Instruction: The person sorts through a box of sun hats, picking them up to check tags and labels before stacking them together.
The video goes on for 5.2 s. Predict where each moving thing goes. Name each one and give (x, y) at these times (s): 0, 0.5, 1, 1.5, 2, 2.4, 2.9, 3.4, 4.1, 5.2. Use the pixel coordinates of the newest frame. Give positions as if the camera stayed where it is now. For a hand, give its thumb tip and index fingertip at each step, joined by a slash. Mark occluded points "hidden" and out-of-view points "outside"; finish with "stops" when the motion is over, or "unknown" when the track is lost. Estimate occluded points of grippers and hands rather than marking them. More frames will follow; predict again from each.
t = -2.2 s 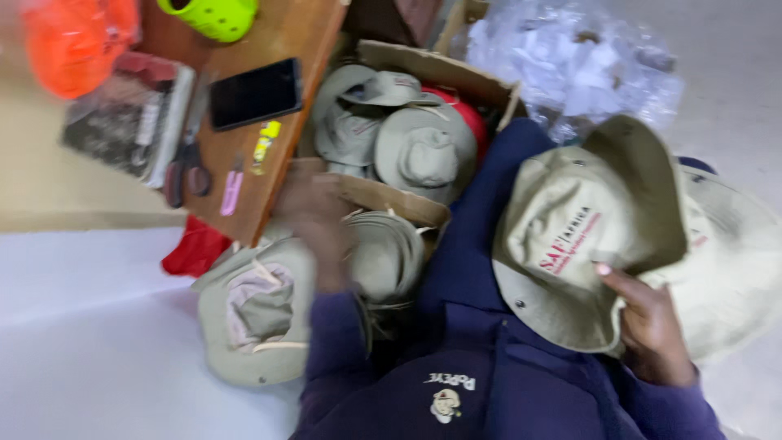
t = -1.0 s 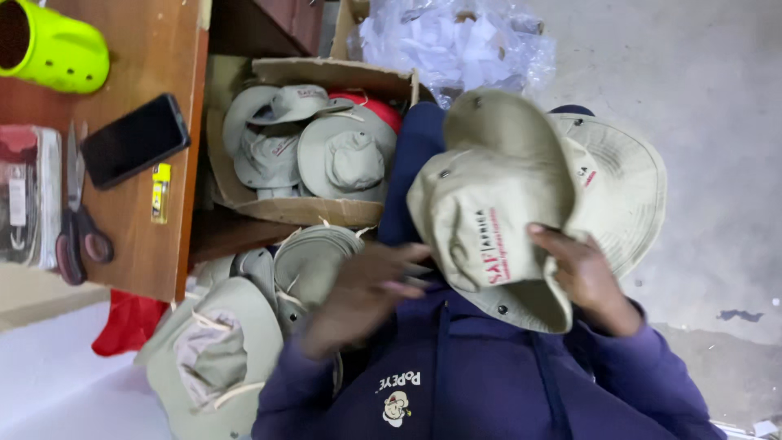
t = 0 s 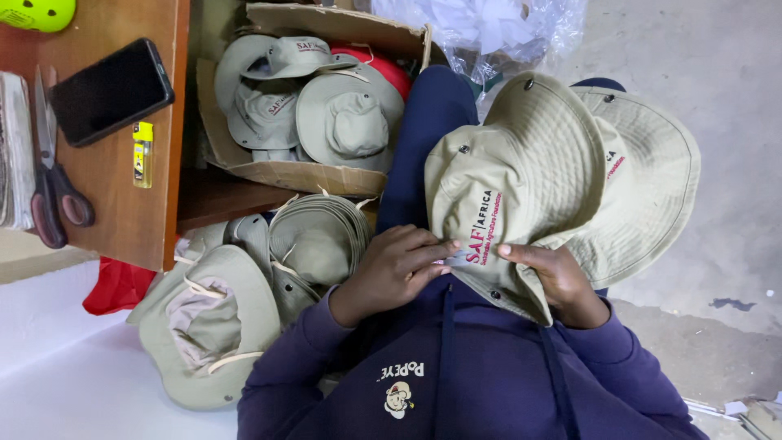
left hand: (452, 268)/(458, 251) (452, 267)/(460, 253) (455, 267)/(462, 254) (452, 267)/(458, 256) (455, 268)/(460, 257) (455, 265)/(463, 255) (455, 260)/(461, 256) (458, 263)/(466, 246) (461, 262)/(470, 246) (462, 263)/(475, 246)
right hand: (503, 261)/(497, 232) (498, 261)/(493, 229) (509, 268)/(506, 238) (505, 263)/(504, 233) (506, 270)/(506, 237) (509, 269)/(507, 239) (495, 271)/(494, 237) (501, 271)/(500, 238) (495, 268)/(496, 231) (482, 271)/(484, 233)

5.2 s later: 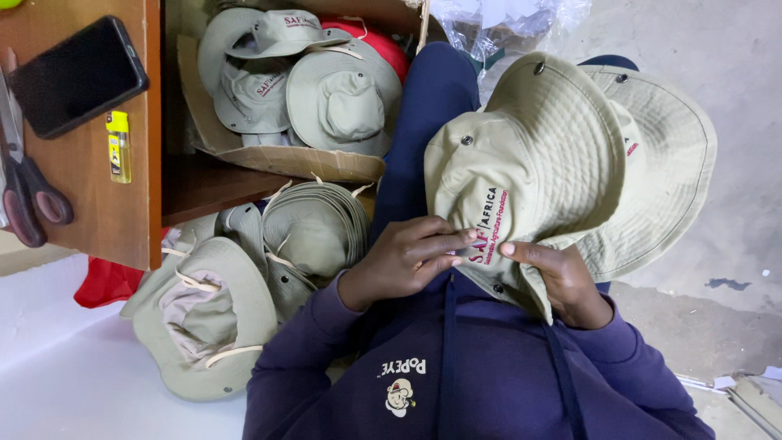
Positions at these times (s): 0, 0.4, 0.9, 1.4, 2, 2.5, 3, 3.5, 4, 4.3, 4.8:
left hand: (463, 259)/(476, 241) (463, 249)/(472, 242) (462, 250)/(472, 242) (468, 260)/(479, 241) (468, 258)/(480, 238) (471, 260)/(480, 239) (464, 255)/(474, 235) (460, 246)/(470, 228) (451, 246)/(461, 234) stops
right hand: (483, 266)/(485, 225) (491, 261)/(490, 224) (495, 266)/(497, 225) (495, 246)/(502, 203) (496, 239)/(502, 200) (518, 234)/(515, 209) (523, 239)/(514, 212) (531, 241)/(510, 219) (535, 251)/(522, 226) (537, 257)/(524, 233) (534, 263)/(524, 236)

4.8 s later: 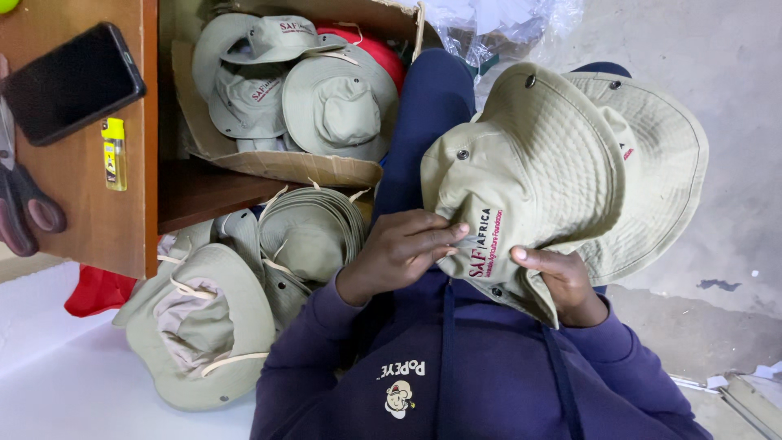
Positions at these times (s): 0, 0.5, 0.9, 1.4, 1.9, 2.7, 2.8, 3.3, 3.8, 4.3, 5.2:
right hand: (532, 266)/(522, 239) (524, 270)/(516, 242) (525, 268)/(517, 234) (525, 269)/(518, 235) (531, 271)/(523, 237) (541, 273)/(534, 242) (543, 273)/(535, 243) (518, 264)/(510, 226) (515, 262)/(503, 223) (511, 258)/(495, 218) (514, 264)/(498, 224)

